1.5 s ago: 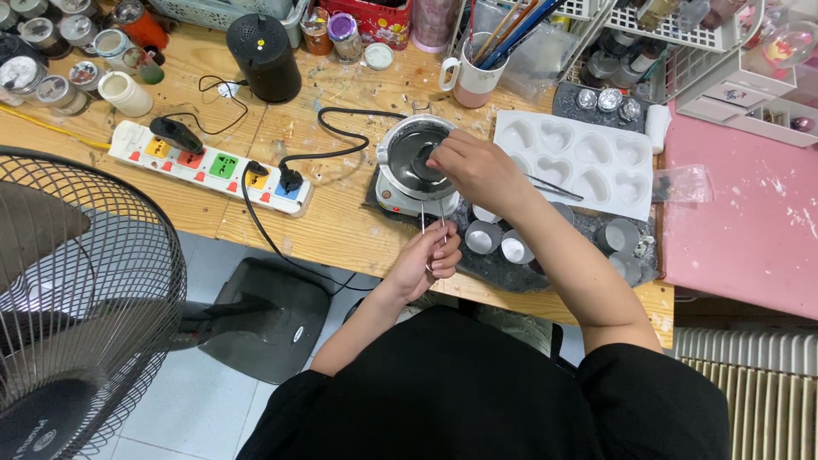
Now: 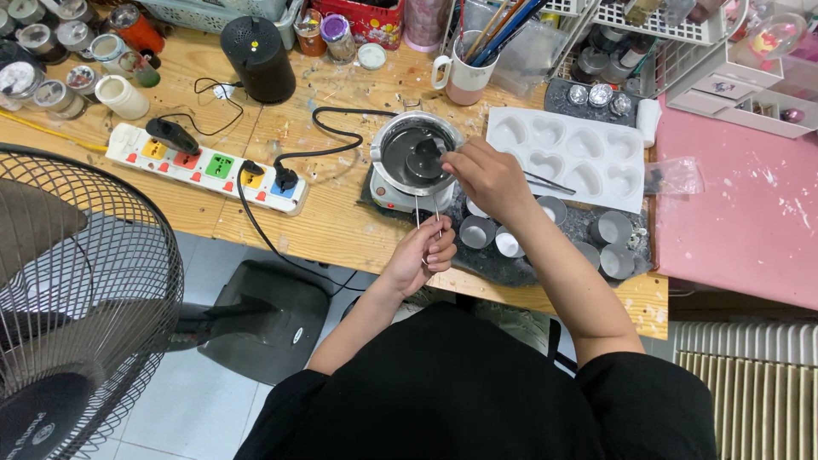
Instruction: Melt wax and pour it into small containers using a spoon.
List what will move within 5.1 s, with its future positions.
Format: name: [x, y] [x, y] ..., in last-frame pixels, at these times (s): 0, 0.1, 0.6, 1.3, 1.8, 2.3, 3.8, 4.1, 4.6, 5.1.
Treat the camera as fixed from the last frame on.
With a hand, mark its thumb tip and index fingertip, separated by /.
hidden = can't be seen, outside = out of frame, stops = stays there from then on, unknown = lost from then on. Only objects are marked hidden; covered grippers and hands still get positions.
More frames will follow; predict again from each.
metal spoon: [437, 153] [439, 160] [448, 161] [440, 181] [445, 162] [443, 150] [419, 168] [418, 154] [442, 146] [453, 175]
right hand: [445, 166]/[448, 162] [450, 165]/[451, 163] [485, 135]/[470, 149] [459, 199]/[458, 193] [455, 197]/[451, 183] [450, 173]/[449, 165] [439, 183]/[431, 172] [427, 167]/[432, 161] [472, 146]/[463, 147] [478, 197]/[475, 192]

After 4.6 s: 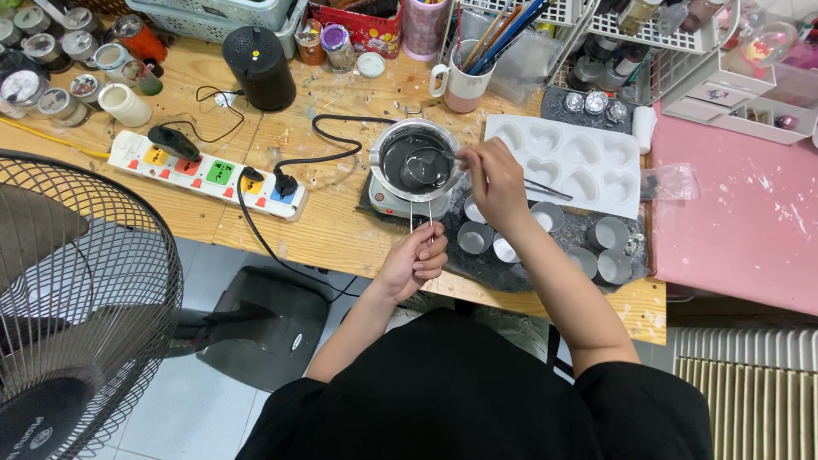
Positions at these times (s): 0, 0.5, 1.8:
metal spoon: [438, 153] [450, 182] [428, 165]
right hand: [468, 153]/[460, 154] [474, 203]/[472, 198] [451, 153]/[449, 156]

